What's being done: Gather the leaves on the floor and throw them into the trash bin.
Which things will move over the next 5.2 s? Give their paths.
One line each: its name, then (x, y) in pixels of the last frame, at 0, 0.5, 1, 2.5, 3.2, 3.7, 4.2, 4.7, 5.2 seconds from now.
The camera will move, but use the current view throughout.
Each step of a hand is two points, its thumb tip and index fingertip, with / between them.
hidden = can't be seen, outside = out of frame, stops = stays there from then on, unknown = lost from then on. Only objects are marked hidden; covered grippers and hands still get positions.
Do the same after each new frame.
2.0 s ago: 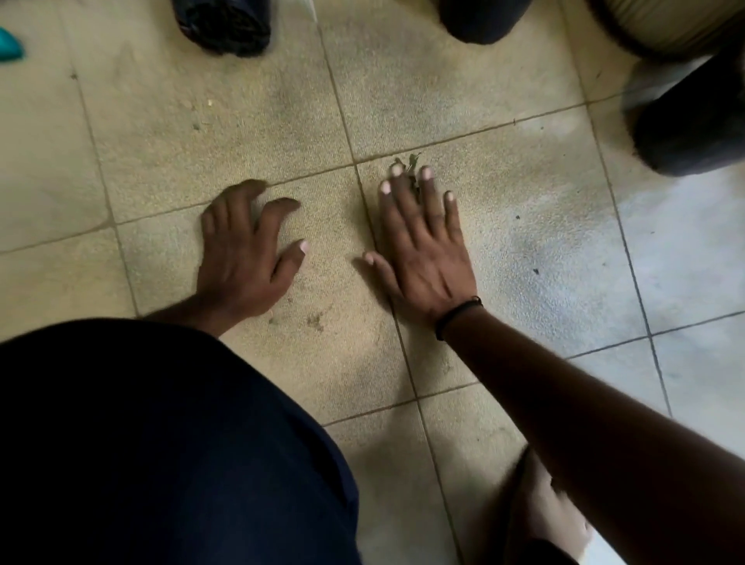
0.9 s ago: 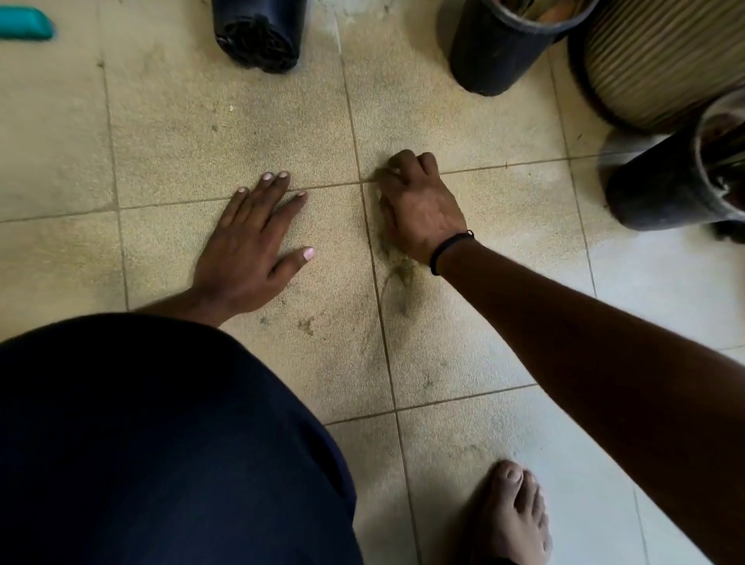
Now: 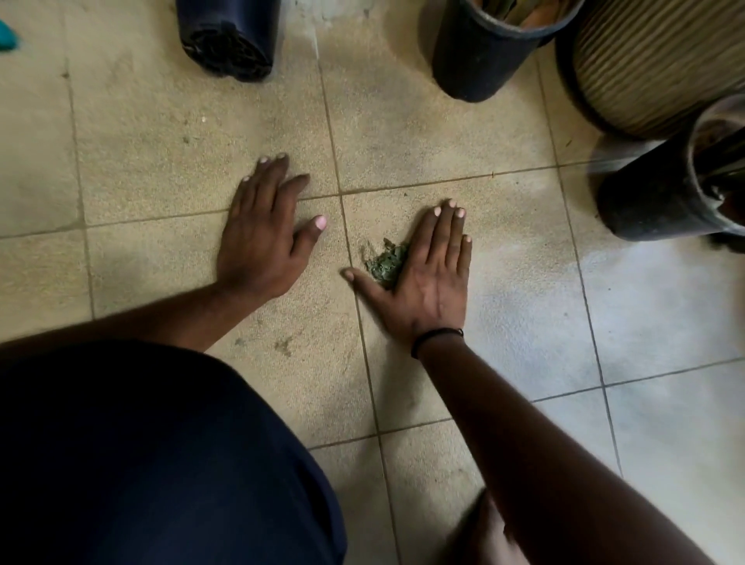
small pile of green leaves: (388, 263) (405, 243) (425, 223) hidden (362, 219) hidden hidden hidden hidden
left hand: (315, 218)/(298, 179) (316, 214)/(299, 177) (311, 213)/(298, 179) (347, 194)/(384, 207) (366, 190)/(377, 197) (347, 212)/(327, 241) stops
right hand: (351, 266)/(443, 211) (382, 226)/(467, 200) (401, 252)/(409, 215) (382, 216)/(368, 205) (395, 169)/(391, 200) (352, 332)/(389, 274) (385, 253)/(426, 212) (422, 251)/(414, 250) (424, 280)/(409, 279)

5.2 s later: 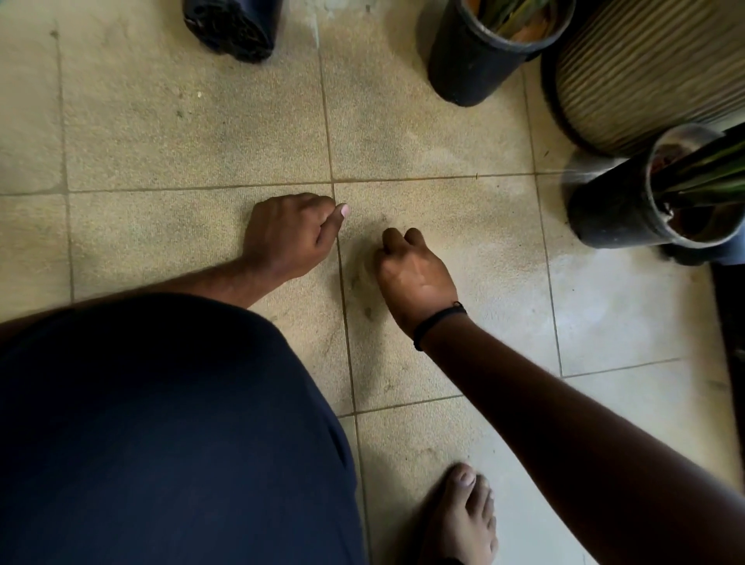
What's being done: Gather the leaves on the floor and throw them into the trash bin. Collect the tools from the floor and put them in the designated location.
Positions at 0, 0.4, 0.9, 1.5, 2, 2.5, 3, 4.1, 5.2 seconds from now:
left hand: (341, 204)/(318, 226) (336, 203)/(313, 227) (371, 204)/(356, 228) unknown
right hand: (408, 271)/(394, 269) (407, 285)/(399, 288) (473, 201)/(490, 193) unknown

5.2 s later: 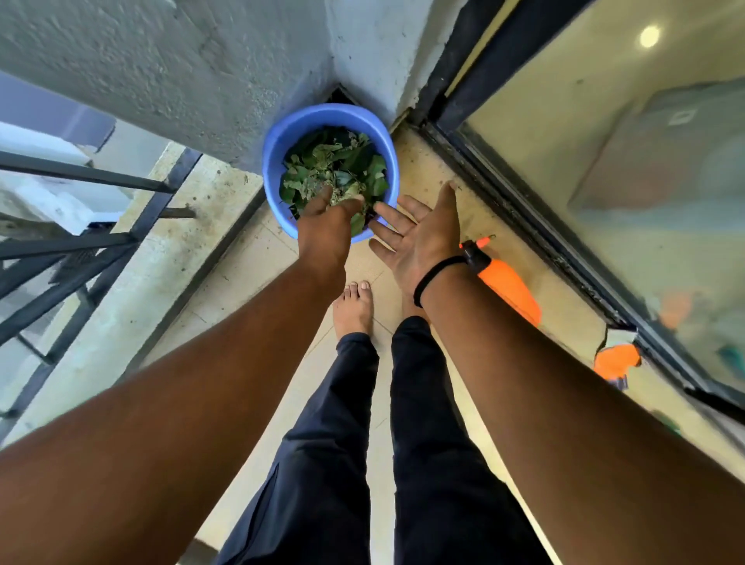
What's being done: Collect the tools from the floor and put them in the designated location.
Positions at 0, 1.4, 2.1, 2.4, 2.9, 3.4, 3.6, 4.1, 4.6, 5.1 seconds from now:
orange pump spray bottle: (505, 287) (504, 304) (312, 327) (235, 297) (224, 302) (272, 355) (272, 355) hidden hidden hidden
left hand: (365, 205)/(339, 191) (452, 273)/(447, 268) (278, 354)/(280, 340) (228, 314)/(236, 299) (211, 316)/(207, 295) (393, 395)/(366, 395) outside unknown
right hand: (447, 184)/(398, 198) (534, 312)/(523, 322) (336, 294)/(326, 308) (246, 278)/(250, 282) (258, 304)/(259, 302) (504, 452)/(502, 431) outside outside unknown

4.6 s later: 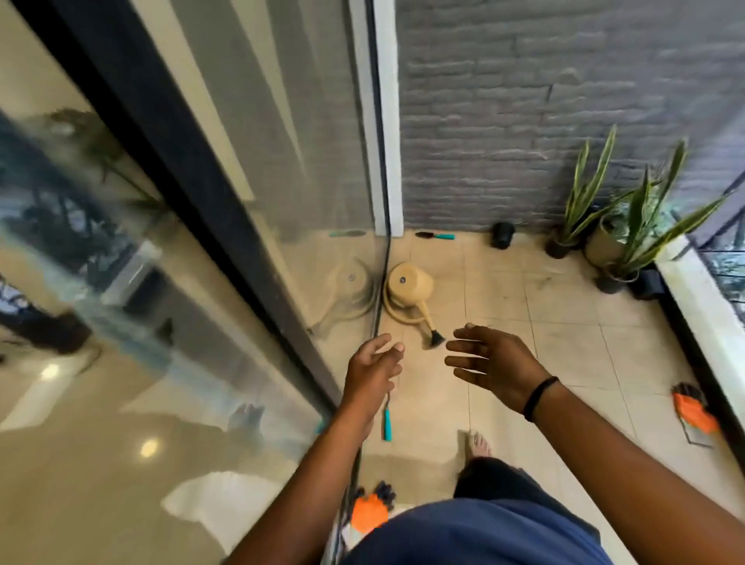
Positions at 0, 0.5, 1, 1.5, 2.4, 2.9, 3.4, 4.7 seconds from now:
beige watering can: (409, 289) (409, 289) (409, 289) (409, 289) (414, 197) (485, 144) (531, 78) outside
left hand: (406, 348)/(397, 338) (428, 224)/(427, 222) (390, 222)/(390, 224) (406, 278)/(400, 286) (431, 212)/(425, 214) (473, 110)/(470, 117) (501, 43)/(499, 40) outside
right hand: (469, 331)/(455, 337) (473, 203)/(462, 211) (427, 200)/(423, 205) (420, 275)/(422, 272) (445, 194)/(446, 193) (505, 90)/(513, 87) (500, 86)/(506, 90) outside

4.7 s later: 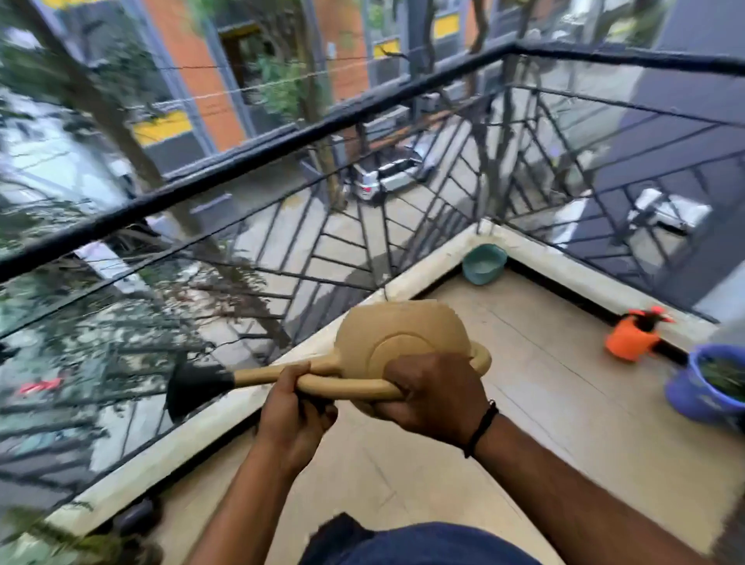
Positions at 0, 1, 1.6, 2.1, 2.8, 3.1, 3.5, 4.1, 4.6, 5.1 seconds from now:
beige watering can: (402, 347) (589, 201) (586, 240) (586, 258) (587, 263) (580, 254) (590, 251) (590, 251) hidden hidden
left hand: (325, 361)/(335, 365) (551, 202)/(550, 212) (558, 245)/(559, 248) (565, 261)/(562, 263) (563, 265)/(563, 263) (547, 269)/(541, 273) (523, 226)/(526, 226) (535, 184)/(533, 180) (528, 250)/(513, 260) (514, 373)/(504, 383)
right hand: (382, 394)/(415, 387) (581, 216)/(577, 211) (586, 252)/(579, 252) (584, 266)/(579, 266) (590, 274)/(585, 271) (574, 267)/(564, 263) (548, 204)/(543, 202) (559, 165)/(549, 170) (503, 205)/(494, 207) (447, 315)/(444, 318)

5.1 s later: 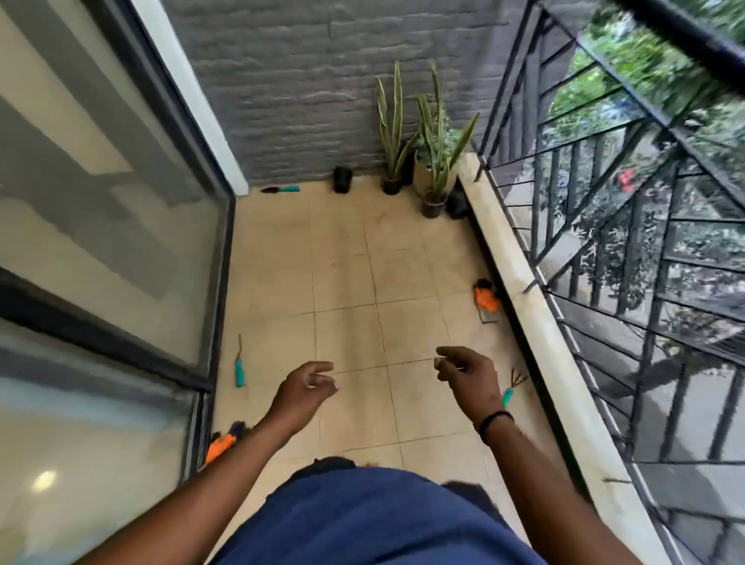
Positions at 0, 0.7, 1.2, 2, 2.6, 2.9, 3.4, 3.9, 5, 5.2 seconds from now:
teal-handled garden trowel: (279, 189) (279, 189) (279, 189) (279, 189) (279, 188) (280, 189) (249, 85) outside (369, 261) (401, 364)
left hand: (336, 385)/(335, 369) (360, 224)/(354, 219) (286, 164)/(288, 162) (275, 129)/(278, 132) (289, 200)/(293, 203) (281, 189)/(284, 195) (233, 84)/(231, 85) outside (407, 217)/(406, 221) (457, 294)/(455, 299)
right hand: (437, 363)/(435, 355) (422, 197)/(417, 194) (361, 119)/(355, 117) (297, 121)/(295, 123) (292, 189)/(293, 185) (293, 184)/(293, 183) (265, 78)/(262, 76) outside (341, 313)/(348, 306) (356, 417)/(360, 406)

